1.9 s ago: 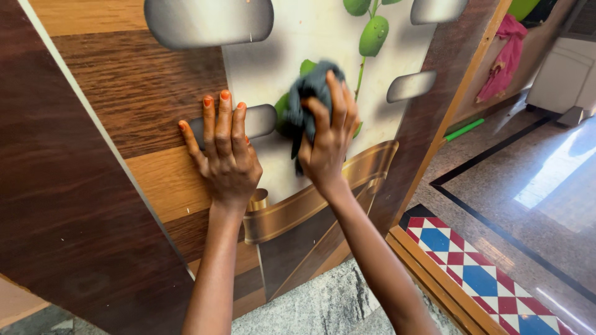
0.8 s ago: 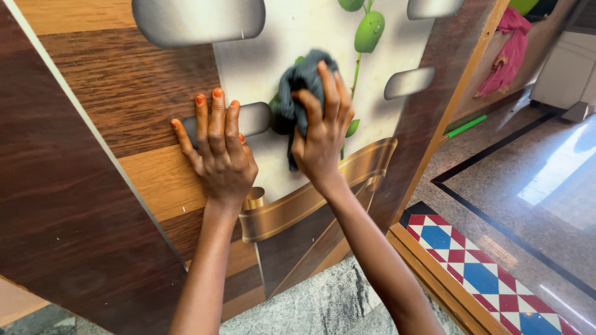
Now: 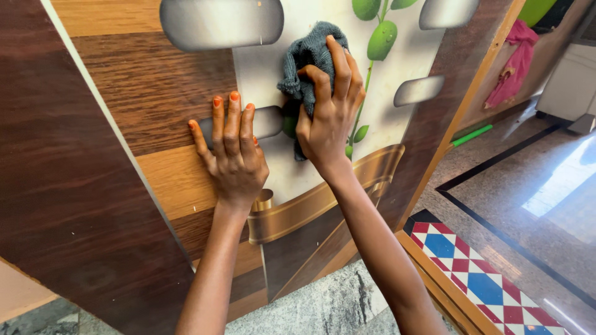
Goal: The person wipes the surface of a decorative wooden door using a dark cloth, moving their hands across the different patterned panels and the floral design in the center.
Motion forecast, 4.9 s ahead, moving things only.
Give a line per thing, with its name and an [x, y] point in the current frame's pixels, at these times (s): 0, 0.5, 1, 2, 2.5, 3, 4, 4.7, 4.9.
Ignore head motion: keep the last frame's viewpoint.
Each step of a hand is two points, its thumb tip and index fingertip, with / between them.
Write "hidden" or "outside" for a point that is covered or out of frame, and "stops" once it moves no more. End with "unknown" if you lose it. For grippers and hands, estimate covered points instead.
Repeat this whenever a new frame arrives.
dark grey-blue cloth: [312, 67] [298, 159] [308, 92] [306, 139] [323, 93] [308, 172] [303, 138] [301, 89] [301, 84]
right hand: [306, 97]/[306, 76] [298, 180]/[293, 163] [307, 119]/[304, 100] [306, 162]/[303, 145] [318, 117]/[318, 98] [303, 188]/[303, 177] [299, 157]/[300, 143] [298, 117]/[300, 96] [296, 117]/[300, 94]

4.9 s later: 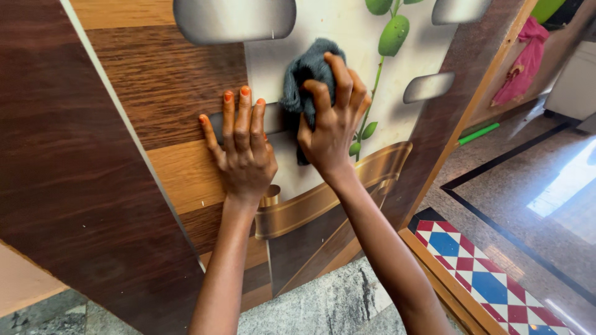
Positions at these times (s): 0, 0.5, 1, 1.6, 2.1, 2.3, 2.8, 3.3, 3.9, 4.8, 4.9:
dark grey-blue cloth: [310, 79] [302, 148] [327, 68] [333, 61] [306, 135] [303, 140] [316, 102] [308, 121] [311, 98] [321, 65] [319, 71]
right hand: [305, 112]/[309, 89] [298, 167]/[300, 151] [321, 102]/[328, 76] [328, 95]/[332, 71] [299, 158]/[302, 141] [299, 162]/[301, 146] [313, 127]/[316, 108] [306, 142]/[308, 125] [306, 118]/[308, 103] [322, 92]/[318, 73] [320, 100]/[313, 81]

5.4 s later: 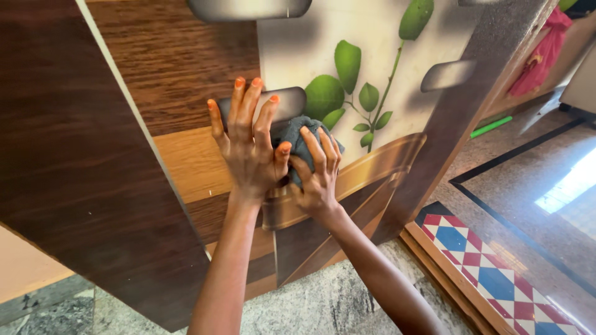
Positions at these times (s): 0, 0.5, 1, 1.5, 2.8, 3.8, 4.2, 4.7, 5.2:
dark grey-blue cloth: [304, 144] [286, 69] [268, 49] [272, 51] [239, 29] [281, 23] [233, 39] [185, 49] [285, 16]
left hand: [287, 143]/[273, 99] [291, 143]/[269, 100] [286, 135]/[263, 102] [204, 116]/[172, 88] [128, 112]/[95, 74] [132, 113]/[99, 76] stops
right hand: [292, 170]/[292, 152] [293, 93]/[304, 55] [246, 73]/[258, 45] [240, 80]/[263, 49] [233, 59]/[231, 20] [259, 29]/outside [236, 60]/[223, 29] [181, 85]/[171, 45] [278, 30]/outside

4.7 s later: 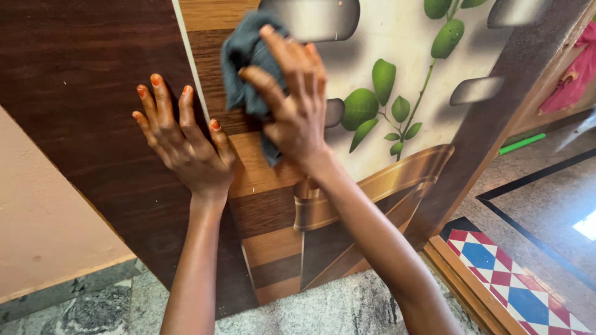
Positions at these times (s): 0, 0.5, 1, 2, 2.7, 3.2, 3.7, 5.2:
dark grey-blue cloth: [254, 67] [336, 41] [234, 107] [285, 73] [351, 52] [252, 89] [295, 52] [391, 45]
right hand: [245, 96]/[247, 64] [328, 51]/[337, 18] [234, 135]/[226, 112] [278, 99]/[277, 75] [337, 64]/[345, 41] [255, 116]/[245, 90] [301, 79]/[295, 47] [375, 59]/[388, 29]

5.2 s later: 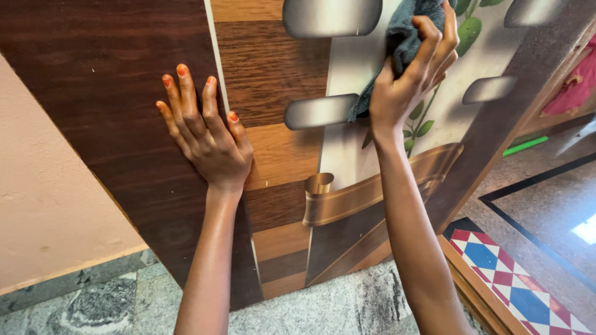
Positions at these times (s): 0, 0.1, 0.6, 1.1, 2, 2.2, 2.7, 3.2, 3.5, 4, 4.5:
dark grey-blue cloth: [411, 39] [405, 44] [269, 95] [321, 29] [239, 35] [300, 24] [418, 20] [252, 34] [217, 53] [268, 126] [290, 154]
left hand: [227, 110]/[210, 79] [228, 111]/[211, 79] [228, 112]/[211, 80] [226, 112]/[211, 81] [229, 112]/[211, 81] [228, 112]/[212, 81] [229, 113]/[211, 81] [229, 112]/[212, 83] [231, 112]/[213, 92] [226, 117]/[207, 82] [231, 112]/[211, 82]
right hand: [393, 53]/[409, 22] [386, 56]/[398, 27] [267, 123]/[262, 100] [321, 58]/[323, 15] [253, 68]/[239, 28] [316, 61]/[303, 10] [409, 31]/outside [276, 72]/[250, 30] [218, 86]/[206, 62] [266, 151]/[263, 135] [278, 174]/[279, 162]

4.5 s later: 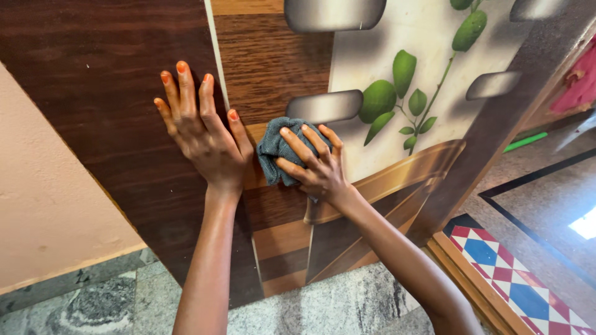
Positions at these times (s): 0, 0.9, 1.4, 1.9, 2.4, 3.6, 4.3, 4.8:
dark grey-blue cloth: [289, 149] [290, 74] [280, 124] [261, 19] [230, 127] [228, 43] [279, 20] [238, 39]
left hand: [228, 106]/[207, 74] [226, 107]/[205, 75] [229, 118]/[216, 82] [218, 123]/[207, 89] [182, 119]/[149, 90] stops
right hand: [276, 170]/[278, 158] [276, 99]/[282, 79] [271, 150]/[270, 131] [259, 64]/[253, 35] [233, 159]/[220, 138] [229, 74]/[220, 49] [290, 53]/[273, 18] [252, 76]/[233, 46]

